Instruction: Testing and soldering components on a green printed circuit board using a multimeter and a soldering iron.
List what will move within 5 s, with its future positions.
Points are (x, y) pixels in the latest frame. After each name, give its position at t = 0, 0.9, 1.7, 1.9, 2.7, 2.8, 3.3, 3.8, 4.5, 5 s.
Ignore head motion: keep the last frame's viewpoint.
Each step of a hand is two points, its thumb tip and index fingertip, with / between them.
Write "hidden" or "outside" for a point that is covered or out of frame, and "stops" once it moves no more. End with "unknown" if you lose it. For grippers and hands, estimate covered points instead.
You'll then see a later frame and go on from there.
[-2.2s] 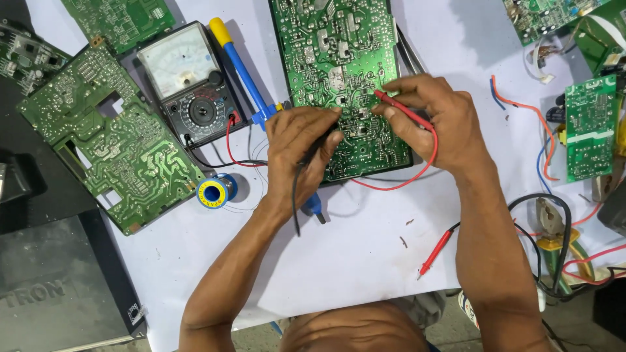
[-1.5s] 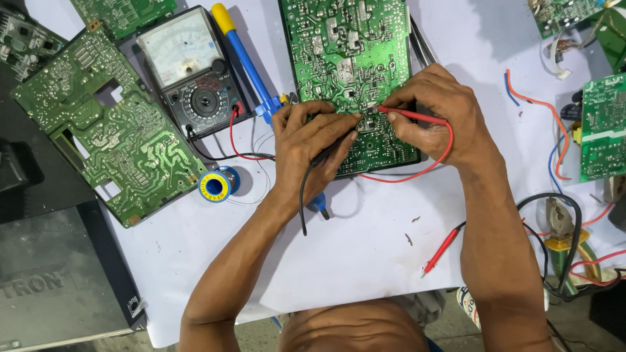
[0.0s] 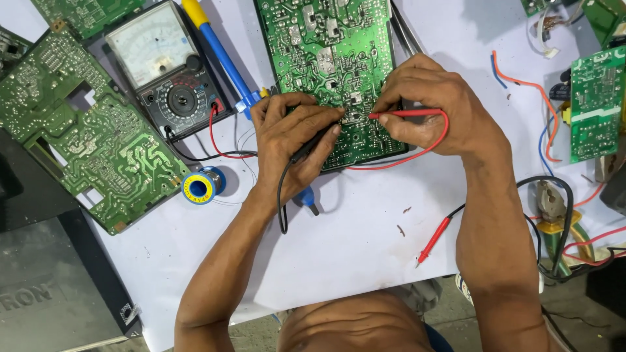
left hand: (340, 126)/(343, 113) (346, 134)/(352, 124) (348, 136)/(354, 124) (348, 135)/(354, 123) (350, 137)/(355, 123) (350, 137)/(355, 123) (348, 133)/(351, 116) stops

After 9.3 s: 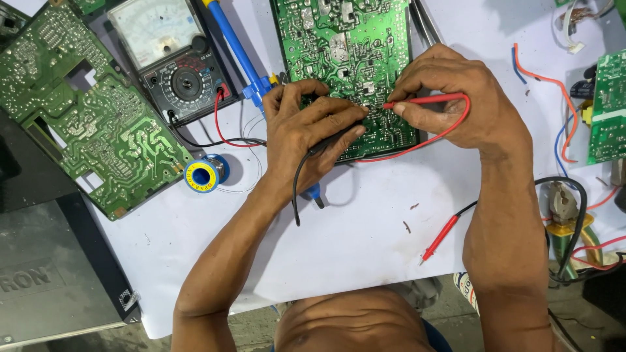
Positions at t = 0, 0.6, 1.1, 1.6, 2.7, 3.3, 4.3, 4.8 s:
red multimeter probe with red lead: (423, 100) (426, 99) (427, 100) (421, 105) (425, 106) (426, 107) (441, 116) (435, 130)
black multimeter probe with black lead: (329, 141) (329, 139) (324, 136) (325, 135) (329, 139) (329, 141) (344, 149) (346, 149)
left hand: (365, 124)/(367, 110) (363, 123)/(368, 107) (357, 126)/(362, 112) (359, 129)/(365, 115) (363, 129)/(368, 115) (365, 132)/(369, 118) (378, 134)/(384, 120) (380, 131)/(384, 117)
right hand: (391, 105)/(396, 101) (391, 104)/(400, 101) (395, 103)/(396, 97) (389, 114)/(391, 105) (393, 110)/(400, 108) (396, 110)/(396, 109) (409, 117)/(411, 110) (410, 118)/(411, 110)

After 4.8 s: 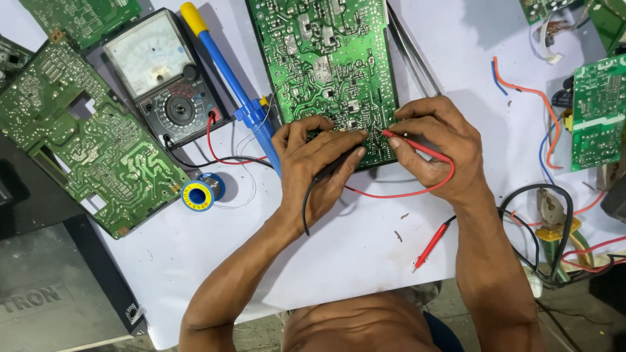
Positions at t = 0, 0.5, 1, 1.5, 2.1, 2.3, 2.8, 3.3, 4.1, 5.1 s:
red multimeter probe with red lead: (416, 146) (419, 143) (414, 142) (412, 143) (412, 143) (410, 145) (413, 144) (396, 131) (380, 143) (377, 142)
black multimeter probe with black lead: (332, 166) (330, 168) (333, 167) (333, 167) (332, 168) (332, 167) (334, 167) (305, 162) stops
left hand: (363, 148)/(366, 135) (361, 148)/(366, 135) (364, 146)/(369, 132) (364, 142)/(371, 130) (363, 144)/(368, 131) (361, 143)/(367, 131) (362, 144)/(365, 129) (334, 149)/(337, 138) (334, 140)/(336, 130) (335, 139)/(335, 128)
right hand: (392, 134)/(393, 126) (393, 133)/(397, 127) (390, 130)/(394, 126) (391, 131)/(393, 124) (392, 131)/(395, 126) (388, 134)/(393, 126) (390, 133)/(391, 124) (365, 122)/(370, 115) (354, 136)/(358, 128) (353, 131)/(354, 122)

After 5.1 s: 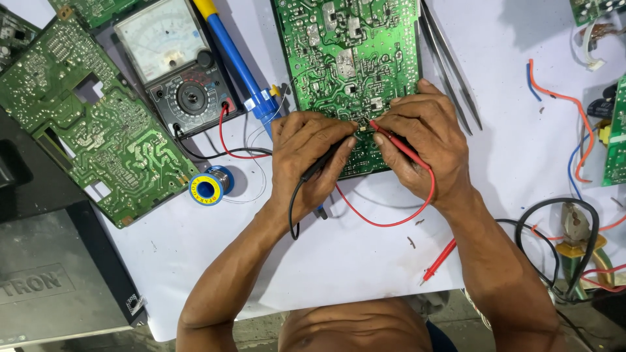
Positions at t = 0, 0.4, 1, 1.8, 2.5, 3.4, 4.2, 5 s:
red multimeter probe with red lead: (399, 145) (396, 143) (398, 139) (396, 140) (385, 137) (390, 131) (414, 134) (409, 129)
left hand: (355, 139)/(356, 128) (352, 137)/(352, 127) (356, 135)/(356, 122) (338, 134)/(339, 128) (341, 131)/(344, 124) (348, 122)/(350, 114) (362, 131)/(363, 122) (357, 128)/(358, 115)
right hand: (374, 131)/(376, 122) (373, 130)/(377, 119) (374, 124)/(379, 116) (370, 129)/(373, 119) (360, 129)/(364, 110) (368, 120)/(371, 102) (392, 118)/(394, 108) (387, 117)/(392, 101)

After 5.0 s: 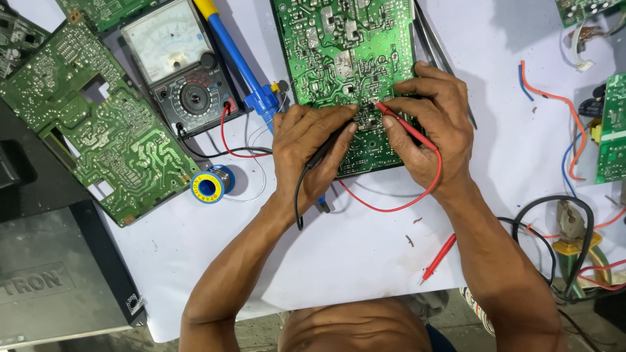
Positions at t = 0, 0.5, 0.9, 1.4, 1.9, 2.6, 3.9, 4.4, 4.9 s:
red multimeter probe with red lead: (406, 126) (416, 116) (428, 89) (423, 99) (421, 98) (414, 98) (403, 93) (403, 95) (410, 95)
black multimeter probe with black lead: (325, 148) (321, 137) (332, 110) (329, 119) (332, 114) (334, 115) (326, 112) (328, 112) (333, 117)
left hand: (355, 125)/(356, 112) (349, 120)/(351, 106) (364, 95)/(368, 85) (363, 103)/(367, 92) (362, 98)/(367, 83) (366, 97)/(369, 83) (357, 85)/(360, 71) (357, 85)/(360, 72) (365, 94)/(370, 81)
right hand: (384, 115)/(389, 99) (393, 104)/(395, 92) (406, 77)/(403, 72) (398, 85)/(398, 83) (398, 83)/(397, 80) (393, 83)/(394, 77) (388, 84)/(387, 67) (384, 86)/(382, 70) (391, 83)/(393, 69)

